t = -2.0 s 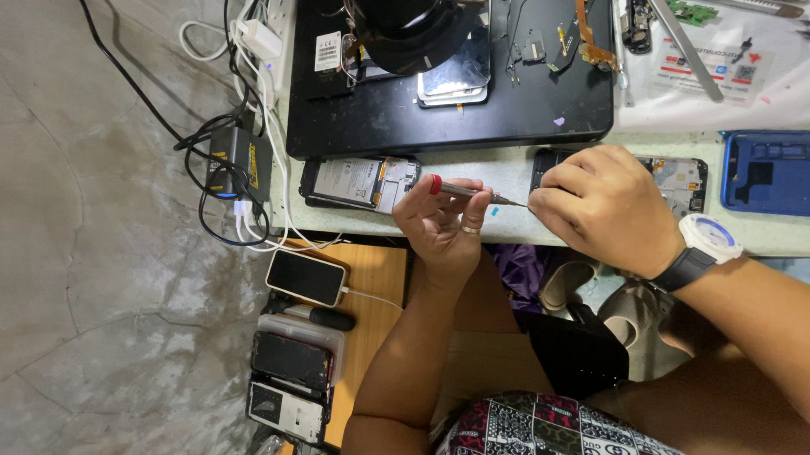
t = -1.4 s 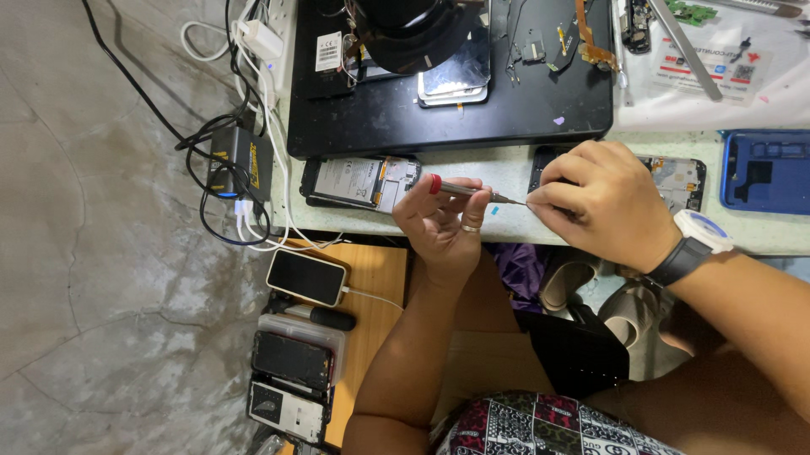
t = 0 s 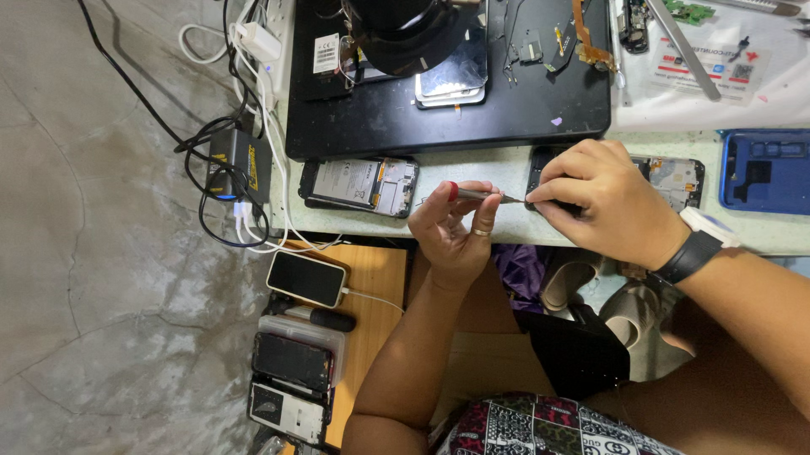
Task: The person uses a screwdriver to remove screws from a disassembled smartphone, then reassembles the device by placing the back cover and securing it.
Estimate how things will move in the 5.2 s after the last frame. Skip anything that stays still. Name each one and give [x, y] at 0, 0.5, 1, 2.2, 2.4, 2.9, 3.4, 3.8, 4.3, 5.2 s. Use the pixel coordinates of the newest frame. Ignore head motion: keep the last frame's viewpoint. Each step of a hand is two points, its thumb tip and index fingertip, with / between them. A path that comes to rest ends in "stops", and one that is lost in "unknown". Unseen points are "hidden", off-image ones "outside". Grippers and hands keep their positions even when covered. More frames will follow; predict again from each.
precision screwdriver with red cap: [483, 196] [533, 189] [537, 180] [541, 194] [540, 191] [537, 185] hidden hidden hidden hidden
left hand: [496, 202]/[446, 181] [541, 195]/[534, 170] [535, 180]/[532, 160] [561, 203]/[541, 173] [553, 183]/[554, 159] [546, 177]/[523, 155] [553, 176]/[553, 157] [555, 180]/[547, 165] [551, 186]/[549, 170] [556, 190]/[563, 172]

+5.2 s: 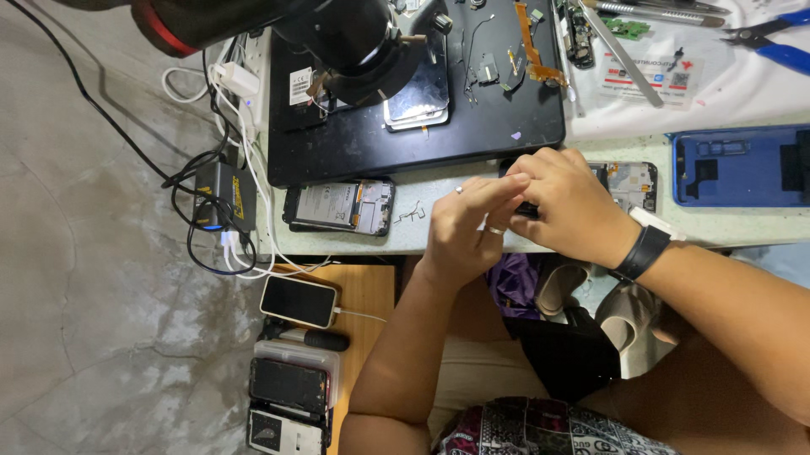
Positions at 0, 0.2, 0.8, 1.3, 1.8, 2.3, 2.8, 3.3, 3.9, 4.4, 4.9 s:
precision screwdriver with red cap: hidden [478, 194] [451, 191] [450, 191] [524, 219] [527, 244] [402, 179] [430, 179] [436, 177] [441, 190] [439, 189]
opened smartphone with black battery: [577, 190] [570, 195] [570, 195] [570, 195] [574, 200] [567, 208] [571, 204] [577, 202] stops
left hand: [513, 198]/[514, 181] [458, 197]/[441, 172] [449, 185]/[414, 155] [450, 186]/[416, 157] [532, 229]/[526, 208] [522, 248]/[526, 218] [420, 184]/[440, 183] [446, 174]/[436, 160] [438, 179]/[405, 162] [446, 196]/[410, 174] [445, 193]/[409, 171]
right hand: [512, 226]/[513, 205] [519, 210]/[510, 188] [701, 182]/[699, 170] [693, 178]/[694, 167] [708, 134]/[706, 137] [557, 177]/[550, 175] [524, 182]/[528, 177] [505, 185]/[509, 181] stops

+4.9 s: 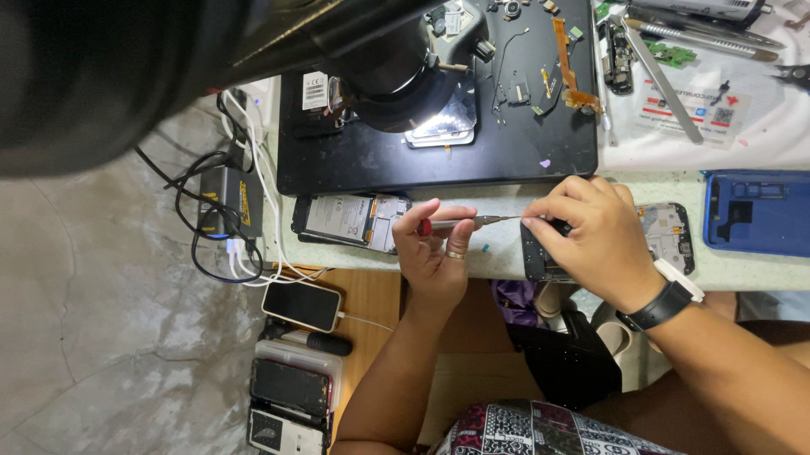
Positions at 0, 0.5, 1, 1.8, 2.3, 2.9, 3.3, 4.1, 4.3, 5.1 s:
precision screwdriver with red cap: [464, 222] [467, 222] [467, 221] [464, 222] [469, 224] [474, 227] [474, 227] [479, 231] [480, 230] [491, 223]
left hand: [469, 226]/[435, 202] [470, 222]/[437, 200] [470, 223]/[438, 201] [469, 224]/[435, 201] [474, 227]/[442, 205] [480, 230]/[451, 209] [481, 230]/[452, 209] [489, 231]/[458, 214] [489, 233]/[457, 215] [507, 223]/[484, 194]

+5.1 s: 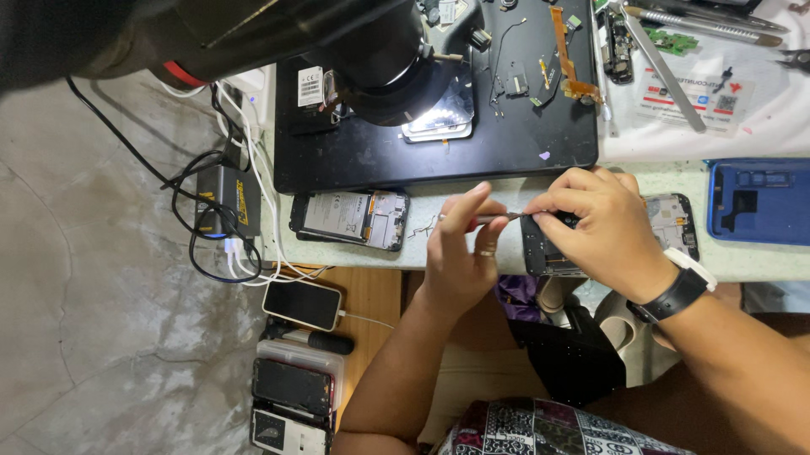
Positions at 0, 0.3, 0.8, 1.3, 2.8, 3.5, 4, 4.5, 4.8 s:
precision screwdriver with red cap: [489, 219] [509, 214] hidden hidden [525, 200] hidden hidden hidden [532, 209]
left hand: [505, 218]/[480, 189] [522, 208]/[514, 169] [535, 200]/[537, 167] [542, 213]/[558, 167] [541, 206]/[535, 165] [535, 190]/[541, 163] [535, 204]/[549, 177] [532, 195]/[535, 169] [542, 212]/[547, 178]
right hand: [537, 216]/[531, 214] [537, 214]/[529, 214] [539, 216]/[533, 214] [542, 216]/[541, 211] [541, 216]/[533, 208] [538, 216]/[536, 209] [537, 218]/[538, 202] [538, 211]/[534, 206] [543, 233]/[544, 216]

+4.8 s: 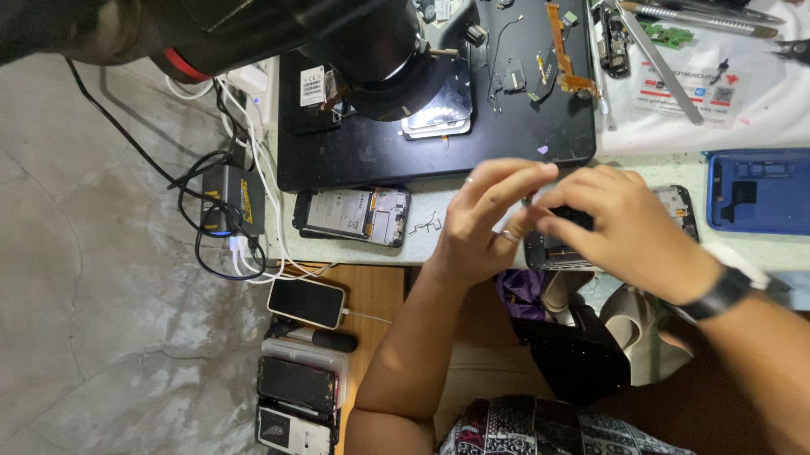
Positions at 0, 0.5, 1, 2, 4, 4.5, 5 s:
precision screwdriver with red cap: [528, 202] [537, 188] hidden hidden hidden hidden hidden
left hand: [539, 206]/[542, 172] [542, 177]/[549, 150] [533, 176]/[544, 150] [542, 186]/[553, 156] [545, 190]/[549, 171] [544, 187]/[554, 170] [543, 191]/[557, 165]
right hand: [543, 228]/[543, 211] [545, 272]/[541, 227] [540, 269]/[538, 227] [540, 270]/[544, 230] outside outside outside

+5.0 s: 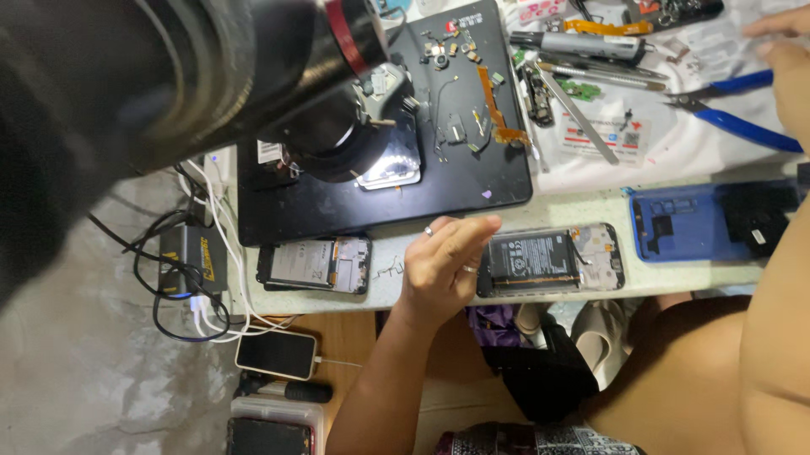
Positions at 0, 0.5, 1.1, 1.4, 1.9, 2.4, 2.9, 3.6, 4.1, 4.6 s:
left hand: [485, 236]/[491, 216] [482, 237]/[487, 215] [483, 233]/[490, 208] [484, 230]/[486, 206] [482, 234]/[485, 207] [471, 227]/[461, 205] [427, 243]/[386, 222] [436, 242]/[398, 218] [437, 241]/[399, 217] [448, 237]/[416, 218]
right hand: [772, 48]/[749, 45] [741, 47]/[729, 47] [696, 21]/[707, 20] [696, 21]/[701, 24] [707, 23]/[706, 21] [557, 188]/[555, 181] [491, 241]/[494, 233] [485, 237]/[490, 229] [489, 235]/[491, 228] [491, 231]/[489, 230]

